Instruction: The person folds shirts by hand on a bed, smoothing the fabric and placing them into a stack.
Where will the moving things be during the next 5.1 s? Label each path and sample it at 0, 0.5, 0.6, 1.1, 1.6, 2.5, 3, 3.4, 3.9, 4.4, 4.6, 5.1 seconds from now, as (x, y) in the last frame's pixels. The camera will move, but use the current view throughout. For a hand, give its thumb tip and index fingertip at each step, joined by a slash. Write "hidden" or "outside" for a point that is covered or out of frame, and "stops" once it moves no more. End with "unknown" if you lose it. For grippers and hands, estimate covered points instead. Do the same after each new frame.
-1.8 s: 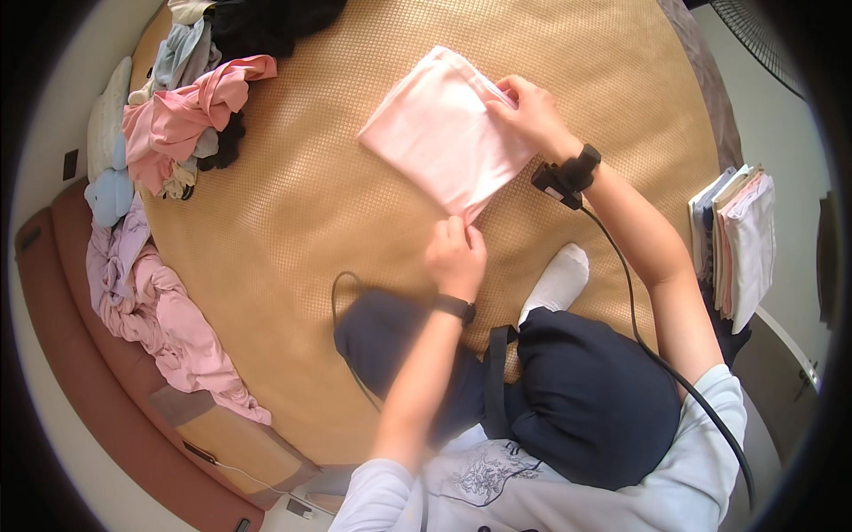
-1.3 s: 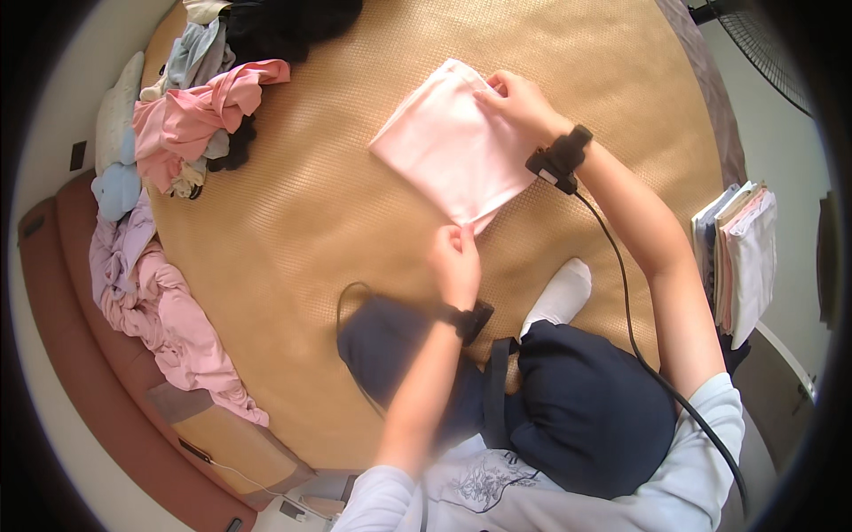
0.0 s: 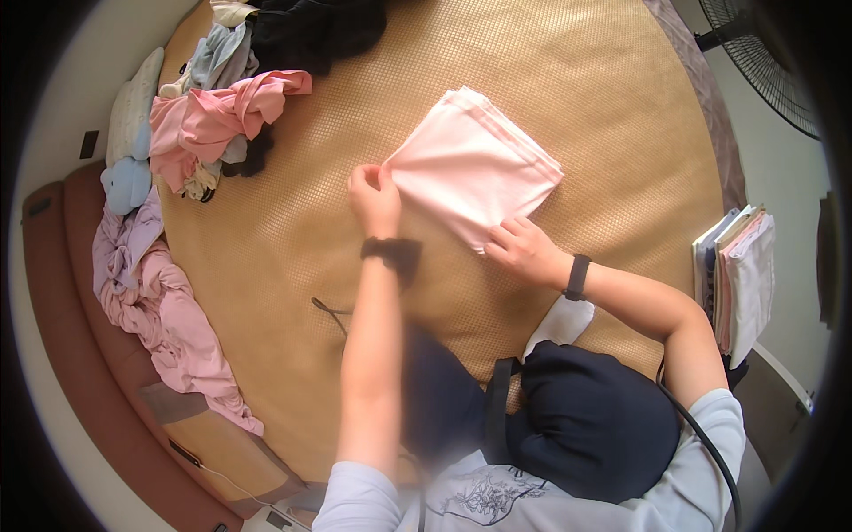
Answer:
folded pale pink shirt: (471, 166) (475, 168) (474, 168) (475, 167) (474, 158) (470, 160) (461, 160) (468, 172) (466, 178) (462, 181) (479, 180) (467, 183)
left hand: (386, 166)/(379, 173) (439, 183)/(423, 164) (457, 189)/(438, 162) (470, 196)/(439, 155) (504, 233)/(480, 182) (510, 243)/(485, 183) (511, 220)/(484, 176) (475, 189)/(426, 154) (439, 205)/(409, 201) (466, 240)/(464, 250) (428, 220)/(427, 230) (403, 201)/(392, 212)
right hand: (498, 255)/(494, 248) (495, 261)/(499, 258) (485, 260)/(489, 258) (492, 263)/(498, 263) (542, 191)/(542, 199) (544, 165)/(555, 168) (478, 151)/(465, 113) (463, 137)/(453, 96) (436, 131)/(427, 104) (431, 119)/(431, 117) (469, 119)/(477, 114) (512, 160)/(533, 151)

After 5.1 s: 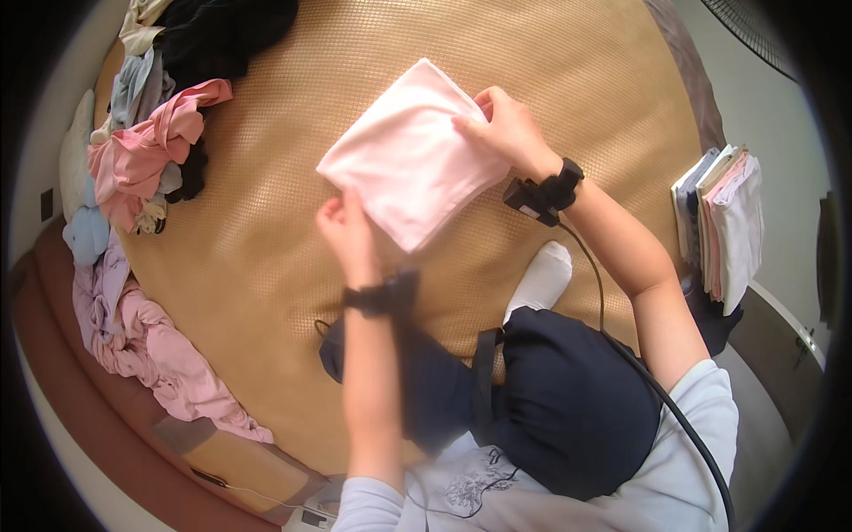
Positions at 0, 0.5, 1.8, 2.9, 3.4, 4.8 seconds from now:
folded pale pink shirt: (413, 154) (419, 153) (423, 228) (445, 203) (592, 139) (745, 239)
left hand: (348, 187)/(340, 200) (389, 195)/(384, 186) (352, 225)/(365, 229) (342, 209)/(361, 205) (497, 86)/(501, 94) (714, 208)/(710, 191)
right hand: (458, 123)/(482, 108) (466, 161)/(477, 144) (469, 222)/(460, 212) (502, 178)/(489, 173) (639, 130)/(610, 121) (749, 255)/(769, 255)

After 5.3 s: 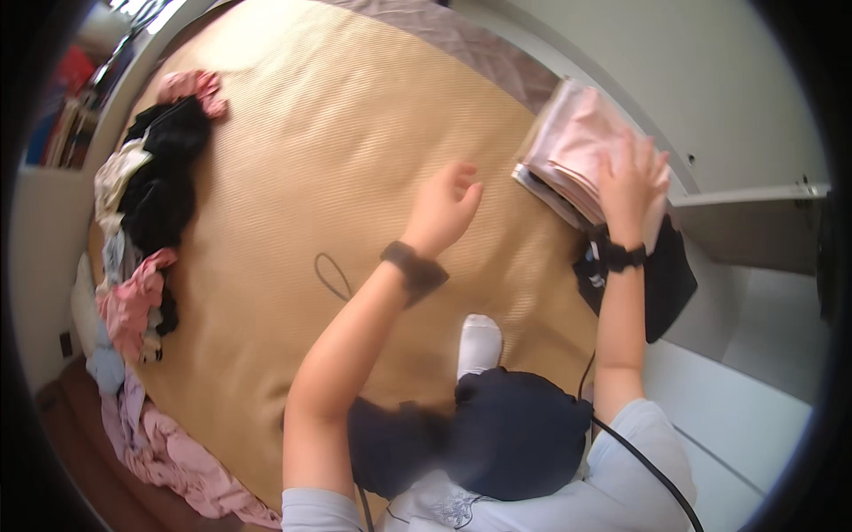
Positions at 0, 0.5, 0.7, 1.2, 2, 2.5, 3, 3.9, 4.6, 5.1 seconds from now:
folded pale pink shirt: (596, 149) (606, 164) stops
coral pink garment: (133, 301) (133, 301) (133, 301) (133, 301) (137, 298) (140, 292) (170, 295) (209, 292) (242, 303) (132, 262)
light blue-gray smiley T-shirt: (116, 257) (116, 257) (116, 257) (116, 257) (119, 258) (120, 256) (176, 310) (193, 392) (245, 349) (266, 345)
left hand: (481, 183)/(472, 169) (267, 281)/(245, 272) (256, 298)/(236, 291) (178, 291)/(164, 280) (163, 292)/(154, 300) (172, 288)/(168, 285) (171, 302)/(185, 266) (260, 407)/(265, 421) (278, 357)/(279, 353) (294, 343)/(281, 344)
right hand: (598, 154)/(615, 129) (356, 252)/(338, 201) (356, 265)/(338, 205) (367, 264)/(349, 202) (366, 265)/(347, 201) unknown

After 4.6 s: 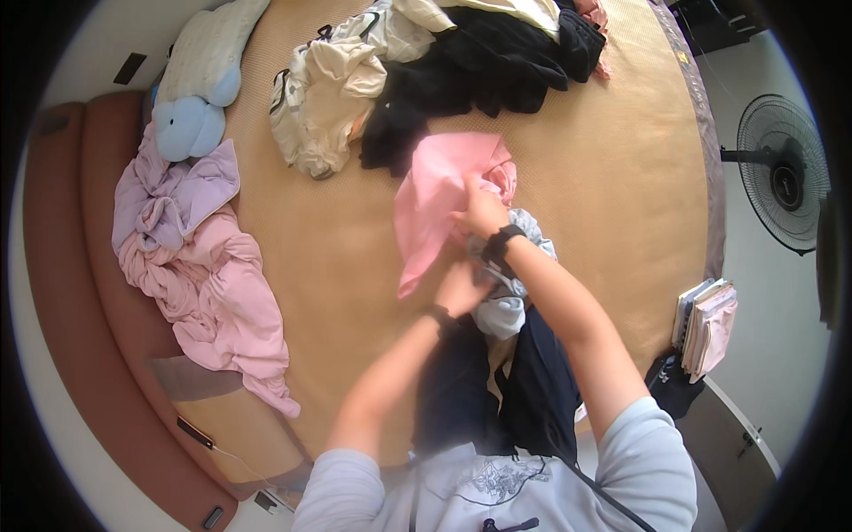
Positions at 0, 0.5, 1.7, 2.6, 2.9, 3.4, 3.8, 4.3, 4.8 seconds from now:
coral pink garment: (446, 193) (378, 57) outside stops
light blue-gray smiley T-shirt: (513, 273) (508, 272) (525, 287) (609, 312) (556, 253) (538, 217) (551, 221) (546, 232) (550, 253)
left hand: (490, 281)/(482, 274) (493, 273)/(468, 260) (488, 262)/(484, 252) (385, 292)/(377, 282) (387, 242)/(379, 235) (415, 218)/(389, 214) (402, 210)/(397, 209) (259, 80)/(279, 56) (486, 1)/outside
right hand: (457, 213)/(468, 171) (418, 25)/(393, 27) (529, 279)/(555, 255) (688, 240)/(686, 224) (579, 251)/(591, 226) (516, 284)/(517, 274) (556, 284)/(556, 277) (647, 335)/(648, 324) (635, 249)/(627, 242)

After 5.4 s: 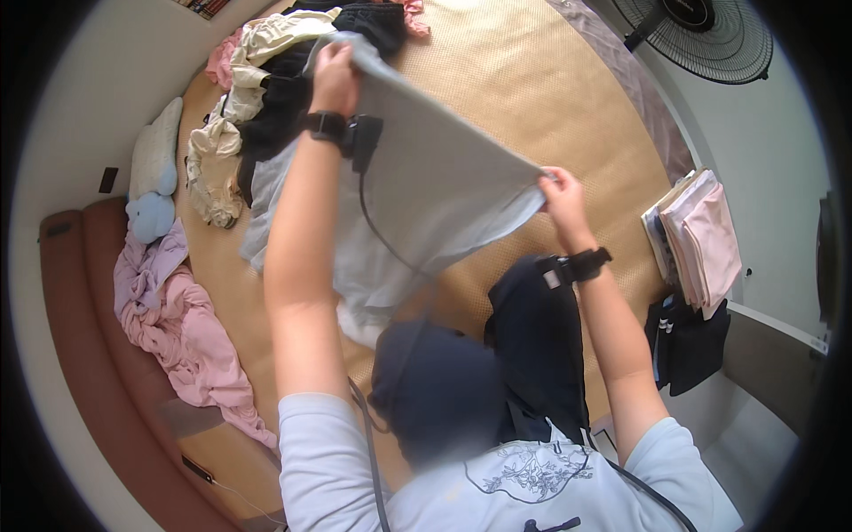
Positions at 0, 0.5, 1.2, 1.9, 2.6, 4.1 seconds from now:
light blue-gray smiley T-shirt: (406, 193) (453, 188) (450, 199) (427, 235) (359, 120) (467, 180)
left hand: (350, 44)/(348, 38) (432, 332)/(435, 326) (335, 188)/(322, 180) (354, 171)/(342, 169) (199, 99)/(206, 99) (431, 26)/(419, 21)
right hand: (542, 176)/(537, 172) (599, 195)/(606, 184) (471, 236)/(478, 214) (451, 149)/(457, 148) (508, 25)/(511, 25) (604, 174)/(599, 180)

